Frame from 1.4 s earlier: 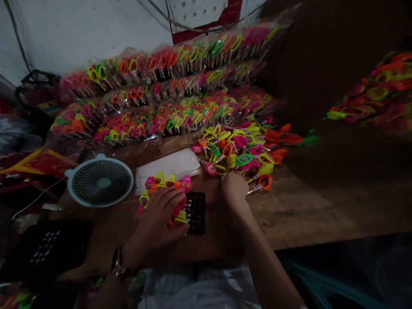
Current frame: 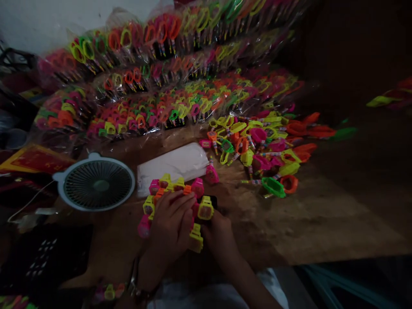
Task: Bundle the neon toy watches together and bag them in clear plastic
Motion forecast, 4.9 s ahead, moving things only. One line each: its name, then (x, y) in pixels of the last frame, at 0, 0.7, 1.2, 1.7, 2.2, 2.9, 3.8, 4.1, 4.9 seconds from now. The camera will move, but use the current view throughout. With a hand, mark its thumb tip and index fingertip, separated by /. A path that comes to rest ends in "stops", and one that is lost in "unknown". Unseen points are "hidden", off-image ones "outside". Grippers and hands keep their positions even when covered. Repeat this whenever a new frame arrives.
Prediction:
yellow toy watch: (205, 209) (196, 211) (196, 211) (196, 211) (196, 211) hidden hidden hidden hidden
pink toy watch: (212, 174) (211, 176) (218, 180) (233, 178) (201, 191) (202, 197) hidden hidden hidden
green toy watch: (273, 187) (273, 187) (273, 187) (273, 187) (273, 187) (262, 176) (210, 192) (210, 196) (210, 196)
yellow toy watch: hidden hidden hidden hidden hidden hidden (254, 160) (254, 160) (216, 214)
left hand: (188, 212)/(198, 198) (178, 208)/(187, 194) (190, 209)/(193, 186) (188, 204)/(192, 185) (189, 204)/(193, 184) (198, 197)/(206, 187) (197, 195)/(201, 175) (195, 198)/(212, 179) (193, 200)/(210, 183)
right hand: (204, 224)/(195, 215) (215, 166)/(208, 166) (202, 196)/(203, 191) (209, 190)/(207, 187) (198, 202)/(191, 199) (249, 193)/(250, 184) (203, 201)/(196, 200) (257, 177)/(255, 172) (203, 220)/(197, 214)

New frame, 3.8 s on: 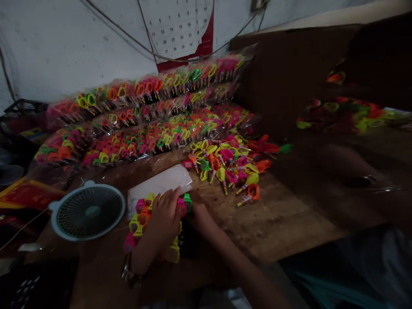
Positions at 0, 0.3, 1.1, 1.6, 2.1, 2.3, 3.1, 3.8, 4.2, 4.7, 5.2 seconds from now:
yellow toy watch: (221, 175) (221, 175) (193, 221) (186, 218) (184, 217) (180, 220) stops
orange toy watch: hidden hidden (218, 168) (218, 168) (218, 168) (218, 168) (206, 220) (191, 241) (178, 245) stops
orange toy watch: (253, 192) (253, 192) (253, 192) (253, 192) (253, 192) (253, 192) (253, 192) (253, 192) (253, 192) (253, 193) (202, 230)
left hand: (178, 208)/(181, 191) (178, 211)/(189, 193) (175, 213)/(189, 197) (171, 218)/(182, 200) (188, 217)/(187, 195) (190, 220)/(186, 192) (186, 219)/(187, 204) (188, 219)/(183, 212) (178, 213)/(184, 198) (180, 248)/(182, 224) (173, 231)/(177, 223)
right hand: (186, 215)/(180, 215) (228, 189)/(227, 185) (186, 232)/(182, 227) (186, 229)/(180, 231) (185, 234)/(179, 231) (206, 203)/(201, 197) (199, 237)/(198, 230) (184, 246)/(184, 244) (180, 250)/(175, 254) (245, 201)/(257, 193) (194, 241)/(194, 239)

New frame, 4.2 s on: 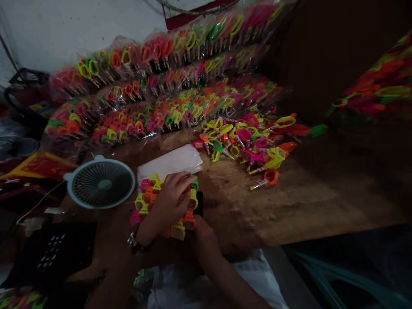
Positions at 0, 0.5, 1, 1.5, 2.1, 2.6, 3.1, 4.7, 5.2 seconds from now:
orange toy watch: (189, 221) (173, 225) stops
orange toy watch: (271, 178) (272, 177) (214, 209) (192, 220) (186, 235) stops
yellow toy watch: hidden hidden (240, 176) (240, 176) (223, 167) (204, 194) (188, 199) hidden hidden
green toy watch: hidden hidden (219, 151) (219, 151) (219, 151) (219, 151) (219, 151) hidden (189, 196)
yellow toy watch: hidden hidden hidden hidden hidden hidden hidden (221, 154) (213, 156)
left hand: (190, 191)/(197, 177) (191, 224)/(194, 202) (185, 208)/(189, 201) (181, 204)/(190, 189) (191, 227)/(198, 216) (190, 227)/(197, 218) (192, 231)/(196, 222) (193, 197)/(197, 180) (186, 196)/(193, 187)
right hand: (190, 225)/(185, 227) (262, 185)/(277, 177) (205, 219)/(204, 217) (193, 226)/(186, 224) (223, 178)/(217, 172) (196, 208)/(192, 205) (195, 205)/(190, 201) unknown

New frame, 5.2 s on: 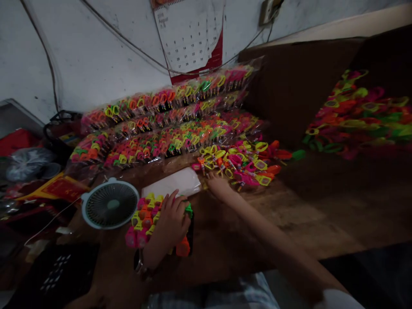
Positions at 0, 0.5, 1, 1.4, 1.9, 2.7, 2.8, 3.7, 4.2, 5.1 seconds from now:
yellow toy watch: (207, 178) (204, 206) (207, 194) (196, 199) (191, 202) (190, 205) (188, 207) (190, 208) (187, 208) (194, 199)
pink toy watch: hidden hidden hidden hidden hidden hidden (229, 184) (219, 200) (195, 225) (189, 220)
left hand: (184, 213)/(190, 205) (185, 217)/(195, 204) (185, 218)/(192, 205) (182, 218)/(189, 208) (182, 216)/(184, 193) (189, 199)/(195, 198) (188, 200)/(193, 202) (195, 206)/(200, 203) (186, 202)/(191, 205) (186, 198)/(189, 200)
right hand: (211, 182)/(204, 180) (215, 200)/(203, 195) (199, 206)/(199, 204) (190, 213)/(189, 210) (191, 216)/(185, 210) (235, 189)/(227, 176) (236, 192)/(226, 178) (213, 210)/(212, 204) (188, 234)/(189, 230) (187, 230)/(184, 225)

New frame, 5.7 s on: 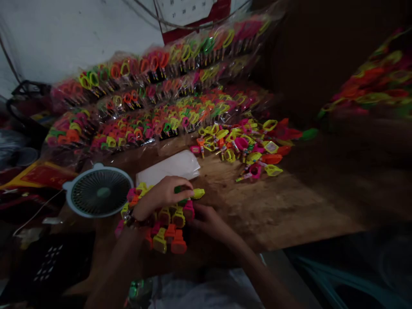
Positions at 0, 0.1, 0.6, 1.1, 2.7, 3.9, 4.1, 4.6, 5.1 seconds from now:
yellow toy watch: (198, 194) (198, 194) (198, 194) (198, 194) (198, 194) (198, 194) (198, 194) (217, 180) (222, 203)
pink toy watch: (255, 173) (255, 173) (255, 173) (255, 173) (201, 191) (192, 196) (191, 195) (190, 202) (190, 202)
left hand: (194, 192)/(194, 192) (195, 198)/(197, 194) (192, 206)/(187, 182) (192, 206)/(187, 182) (190, 207)/(186, 182) (191, 204)/(187, 180) (189, 205)/(190, 186) (183, 202)/(184, 183) (188, 206)/(190, 196)
right hand: (189, 216)/(184, 211) (194, 205)/(188, 197) (231, 174)/(228, 170) (243, 182)/(234, 168) (192, 199)/(189, 194) (185, 208)/(180, 202) (194, 199)/(188, 195) (217, 170)/(211, 170) (211, 207)/(210, 200)

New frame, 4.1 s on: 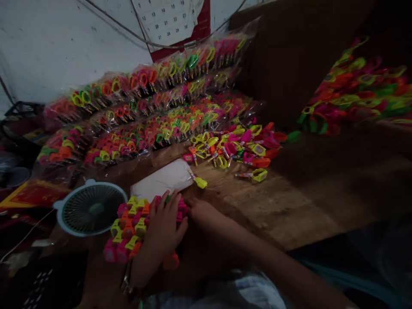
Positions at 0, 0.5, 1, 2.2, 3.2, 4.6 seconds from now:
yellow toy watch: (149, 262) (149, 262) (149, 262) (140, 248) (140, 265) hidden
orange toy watch: (160, 251) (160, 251) (160, 251) hidden (150, 253) hidden
orange toy watch: (171, 261) (171, 261) (171, 261) (163, 255) (162, 262) hidden
yellow toy watch: (168, 235) (168, 235) (168, 235) (156, 226) (159, 236) hidden
yellow toy watch: (201, 183) (201, 183) (208, 200) (192, 234) (201, 208) (169, 258)
pink toy watch: (180, 222) (180, 222) (180, 222) (171, 221) (171, 226) (168, 231)
pink toy watch: (182, 206) (180, 214) (180, 214) (161, 205) (168, 213) (163, 220)
left hand: (183, 216)/(183, 196) (175, 213)/(176, 193) (180, 217)/(182, 206) (162, 203)/(168, 195) (154, 218)/(158, 207) (165, 240)/(149, 207)
right hand: (189, 208)/(183, 205) (210, 177)/(204, 178) (204, 216)/(203, 209) (184, 219)/(177, 221) (193, 229)/(193, 222) (189, 194)/(186, 187)

